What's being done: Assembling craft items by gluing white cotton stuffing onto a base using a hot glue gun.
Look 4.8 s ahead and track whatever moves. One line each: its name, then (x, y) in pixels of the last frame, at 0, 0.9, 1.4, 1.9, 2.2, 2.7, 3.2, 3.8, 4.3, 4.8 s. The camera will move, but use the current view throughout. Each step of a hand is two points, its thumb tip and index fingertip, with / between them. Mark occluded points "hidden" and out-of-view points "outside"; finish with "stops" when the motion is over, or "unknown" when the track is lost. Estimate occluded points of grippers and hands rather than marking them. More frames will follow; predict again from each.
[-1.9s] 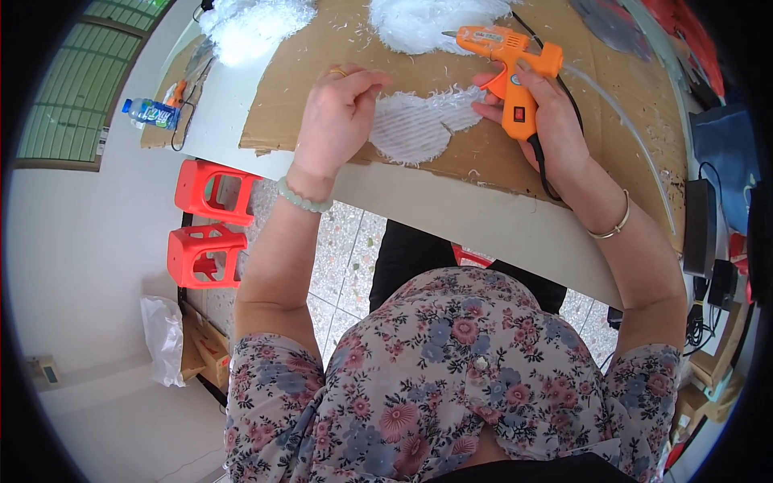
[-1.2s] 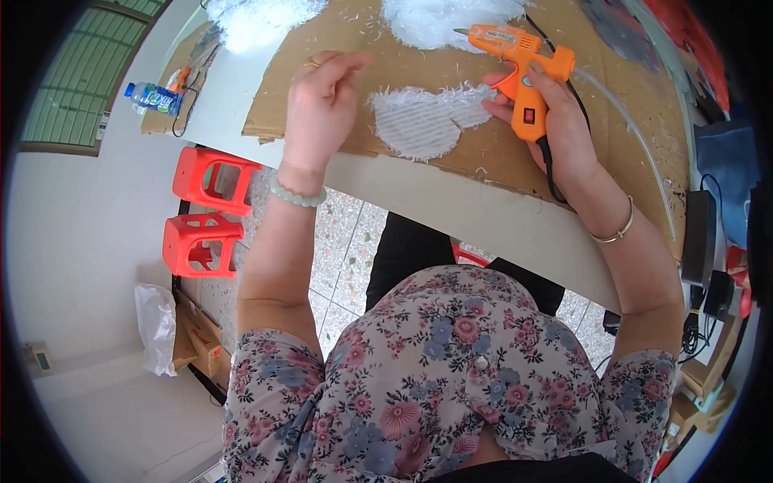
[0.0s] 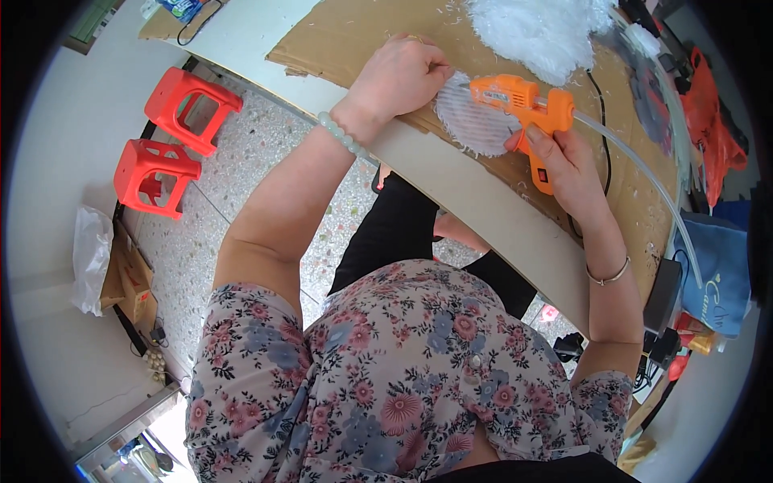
orange hot glue gun: (534, 114) (534, 128) (546, 139) (579, 127) (582, 112) (580, 111) stops
white fluffy fabric cutout: (478, 121) (478, 121) (478, 121) (478, 121) (478, 121) (478, 121) (495, 120) (503, 122) (509, 122) (521, 128)
right hand: (530, 129)/(515, 129) (532, 147)/(525, 164) (546, 158)/(535, 160) (591, 139)/(557, 128) (597, 122)/(556, 103) (598, 120)/(561, 98) (590, 117)/(553, 93) stops

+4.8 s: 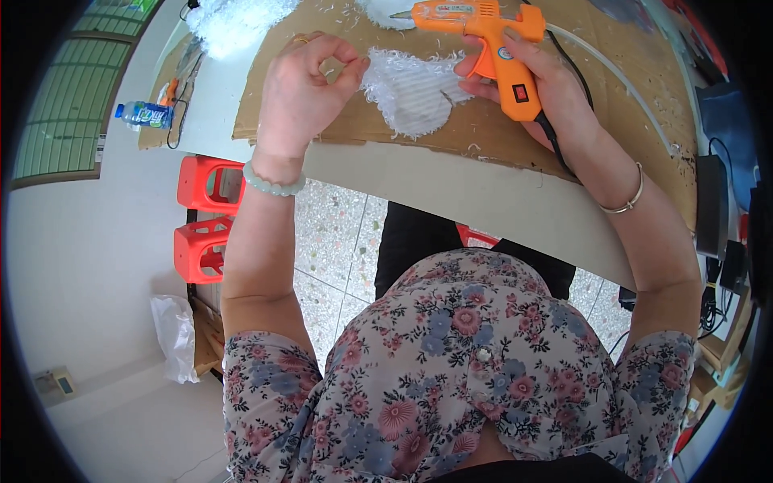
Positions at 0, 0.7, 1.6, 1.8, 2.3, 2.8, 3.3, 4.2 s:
orange hot glue gun: (495, 36) (467, 67) (460, 65) (478, 53) (499, 34) (408, 19) (402, 30) (490, 94)
white fluffy fabric cutout: (418, 91) (418, 91) (418, 91) (418, 91) (427, 96) (422, 110) (418, 113) (412, 95)
left hand: (352, 65)/(351, 55) (364, 72)/(360, 72) (370, 75)/(369, 73) (368, 88)/(376, 83) (377, 121)/(389, 99) (378, 127)/(397, 101) (356, 132)/(357, 118) (398, 141)/(390, 120)
right hand: (506, 36)/(467, 39) (463, 77)/(457, 89) (454, 81)/(466, 102) (478, 63)/(471, 73) (505, 27)/(470, 42) (406, 16)/(391, 29) (394, 27)/(385, 39) (496, 114)/(492, 126)

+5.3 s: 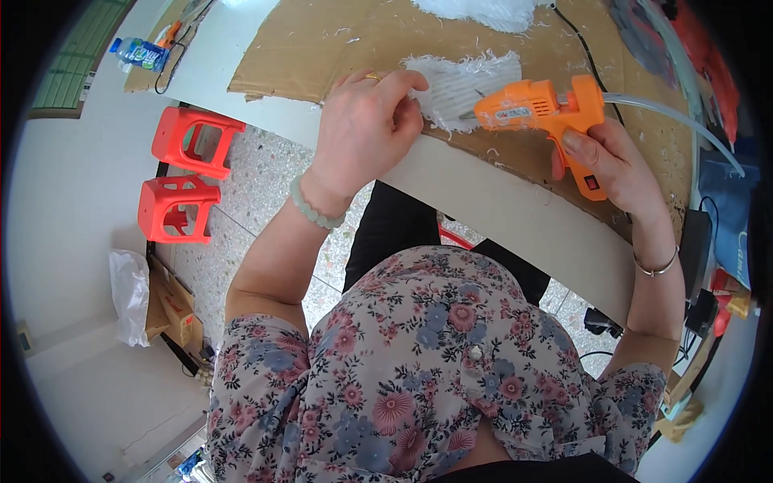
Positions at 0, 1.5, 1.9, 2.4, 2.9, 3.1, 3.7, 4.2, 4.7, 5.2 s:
orange hot glue gun: (556, 118) (569, 106) (560, 118) (564, 29) (522, 20) (512, 22) (509, 22) (512, 27) stops
white fluffy fabric cutout: (461, 87) (461, 87) (461, 87) (461, 87) (480, 74) (458, 72) (451, 75) (440, 77) stops
left hand: (410, 104)/(419, 94) (450, 134)/(444, 110) (450, 135)/(442, 107) (452, 135)/(448, 100) (453, 101)/(454, 96) (430, 94)/(429, 89) (410, 87)/(432, 80) (419, 108)/(415, 92) (378, 63)/(367, 62) (404, 88)/(407, 81)
right hand: (564, 137)/(548, 140) (574, 125)/(565, 131) (574, 135)/(564, 141) (580, 30)/(537, 25) (529, 25)/(499, 24) (520, 24)/(491, 23) (513, 24)/(483, 27) (517, 30)/(492, 30) stops

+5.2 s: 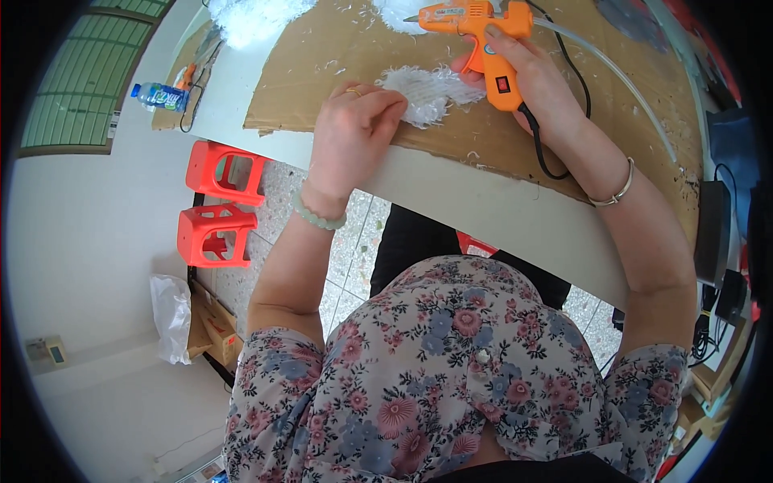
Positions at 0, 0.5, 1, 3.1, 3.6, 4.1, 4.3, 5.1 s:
orange hot glue gun: (487, 31) (492, 30) (498, 29) (571, 77) (578, 84) (583, 93) (579, 95) (554, 95)
white fluffy fabric cutout: (428, 93) (432, 92) (431, 91) (466, 86) (468, 85) (468, 85) (469, 85) (460, 85)
left hand: (394, 108)/(397, 101) (392, 112)/(409, 101) (378, 122)/(395, 108) (441, 73)/(451, 71) (439, 75)/(452, 70) (438, 75)/(453, 68) (439, 74)/(453, 68) (432, 69)/(449, 63)
right hand: (488, 31)/(465, 39) (493, 32)/(467, 39) (503, 30)/(477, 35) (570, 96)/(564, 97) (578, 103)/(573, 104) (585, 113)/(579, 115) (582, 116)/(576, 114) (556, 117)/(549, 115)

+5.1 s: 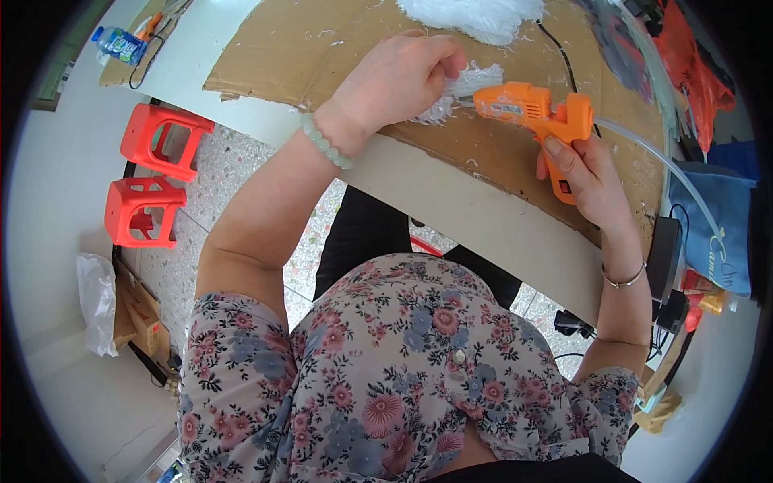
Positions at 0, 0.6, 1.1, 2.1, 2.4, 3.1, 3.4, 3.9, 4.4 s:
orange hot glue gun: (547, 121) (589, 106) (614, 109) (589, 106) (588, 105) (594, 105) stops
white fluffy fabric cutout: (457, 89) (459, 90) (460, 85) (461, 85) (454, 78) (466, 80) (466, 73) (445, 70) (451, 73)
left hand: (434, 66)/(453, 65) (438, 72)/(454, 69) (440, 79)/(451, 66) (447, 95)/(453, 86) (437, 87)/(437, 80) (454, 88)/(461, 80) (451, 85)/(454, 79) (440, 76)/(436, 61) (458, 73)/(453, 67)
right hand: (547, 142)/(534, 136) (600, 115)/(565, 97) (627, 120)/(584, 97) (604, 112)/(556, 95) (604, 113)/(556, 92) (607, 114)/(558, 93) stops

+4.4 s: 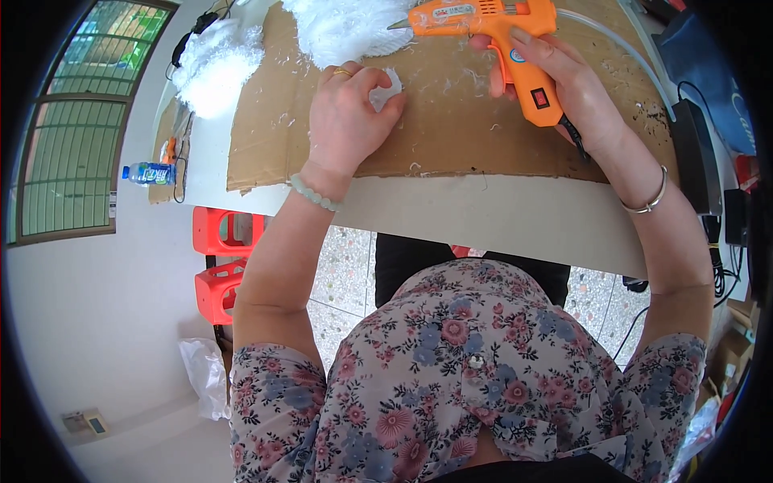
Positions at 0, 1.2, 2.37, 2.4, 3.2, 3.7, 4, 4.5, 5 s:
white fluffy fabric cutout: (383, 94) (374, 126) (357, 122) (357, 122) (357, 122) (357, 122) (357, 122) (362, 120) (283, 98)
left hand: (391, 89)/(384, 86) (383, 97)/(390, 86) (344, 84)/(357, 76) (343, 84)/(357, 75) (342, 83)/(366, 74) (282, 72)/(293, 57) (249, 93)/(248, 77) (348, 130)/(325, 123) (281, 102)/(271, 84)
right hand: (515, 34)/(475, 48) (519, 33)/(480, 46) (518, 35)/(479, 45) (519, 35)/(479, 45) (522, 38)/(485, 43) (523, 39)/(489, 43) (524, 43)/(492, 44) (528, 43)/(495, 43) (532, 42)/(500, 42)

